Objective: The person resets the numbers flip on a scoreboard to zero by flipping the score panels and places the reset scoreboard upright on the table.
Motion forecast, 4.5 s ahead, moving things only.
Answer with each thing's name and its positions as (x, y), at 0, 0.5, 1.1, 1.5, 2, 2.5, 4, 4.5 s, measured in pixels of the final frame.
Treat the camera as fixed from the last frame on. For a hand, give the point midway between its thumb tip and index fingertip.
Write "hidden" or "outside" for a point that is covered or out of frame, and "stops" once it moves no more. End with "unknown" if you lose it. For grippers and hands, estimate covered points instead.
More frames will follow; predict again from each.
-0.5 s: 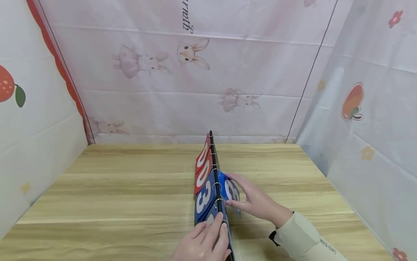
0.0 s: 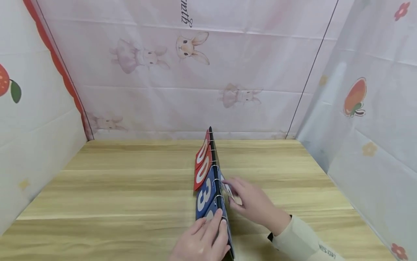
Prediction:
blue score card numbered 3 and 2: (228, 191) (244, 162) (219, 149) (196, 165) (183, 174) (185, 181) (191, 190) (206, 198)
right hand: (223, 189) (230, 183) (213, 181) (201, 190) (202, 187) (204, 186) (204, 194) (213, 174)

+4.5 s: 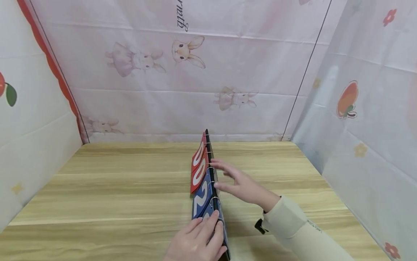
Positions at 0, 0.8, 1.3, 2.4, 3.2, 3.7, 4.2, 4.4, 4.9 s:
blue score card numbered 2 and 1: hidden (224, 190) (235, 191) (239, 161) (220, 155) (180, 180) (203, 199) stops
right hand: (208, 175) (217, 184) (231, 184) (221, 174) (210, 179) (201, 188) (208, 180) (214, 179) (215, 184)

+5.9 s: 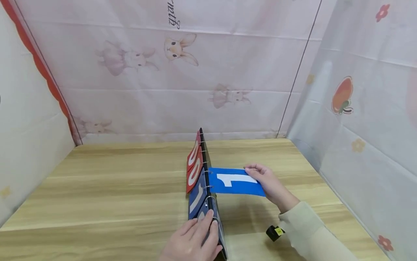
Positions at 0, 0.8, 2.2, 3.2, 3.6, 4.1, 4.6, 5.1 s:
blue score card numbered 1 and 0: (236, 181) (232, 161) (197, 199) stops
blue score card numbered 9 and 8: hidden hidden hidden (238, 223) (250, 210) (198, 191) (181, 227) (202, 232)
left hand: (221, 236) (220, 236) (219, 237) (208, 172) stops
right hand: (241, 169) (230, 168) (216, 201) (227, 215) (247, 191) (221, 215) (205, 240) (210, 224)

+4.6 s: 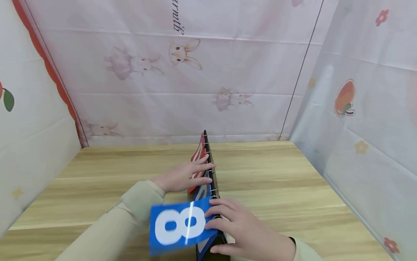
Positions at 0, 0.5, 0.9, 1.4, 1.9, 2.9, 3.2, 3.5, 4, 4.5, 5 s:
blue score card numbered 9 and 8: (182, 225) (203, 231) (203, 231) (203, 231) (203, 231) hidden hidden hidden hidden hidden hidden
blue score card numbered 8 and 7: hidden hidden (224, 223) (233, 216) (238, 186) (189, 225) (198, 233) stops
blue score card numbered 7 and 6: hidden hidden hidden hidden hidden hidden hidden (219, 222) (235, 224) (235, 222) (235, 215)
right hand: (205, 238) (210, 223) (221, 220) (231, 225) (234, 210) outside unknown

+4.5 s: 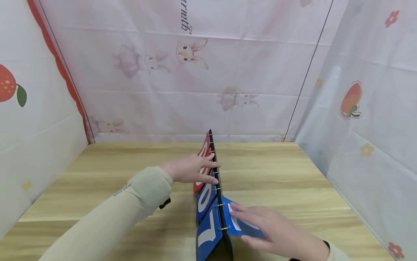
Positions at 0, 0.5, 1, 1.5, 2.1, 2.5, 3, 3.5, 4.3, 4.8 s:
blue score card numbered 7 and 6: (242, 221) (243, 214) (253, 209) (255, 199) (234, 187) (200, 195) (186, 222) (200, 233) (207, 235) (207, 235)
blue score card numbered 6 and 5: hidden hidden hidden hidden hidden hidden hidden hidden (229, 222) (239, 223)
right hand: (232, 223) (240, 229) (244, 228) (245, 228) (226, 222) (203, 228) (189, 258) (201, 246) (225, 216) (229, 222)

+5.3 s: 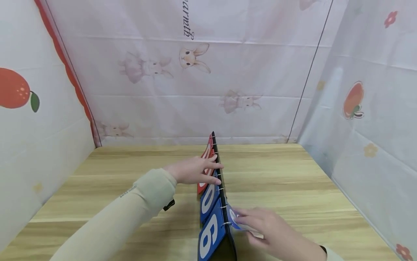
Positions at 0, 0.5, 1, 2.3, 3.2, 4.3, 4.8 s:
blue score card numbered 6 and 5: (240, 220) (254, 193) (199, 199) (209, 234) stops
right hand: (235, 226) (242, 222) (201, 234) (225, 222) (229, 225) (232, 238) (235, 237)

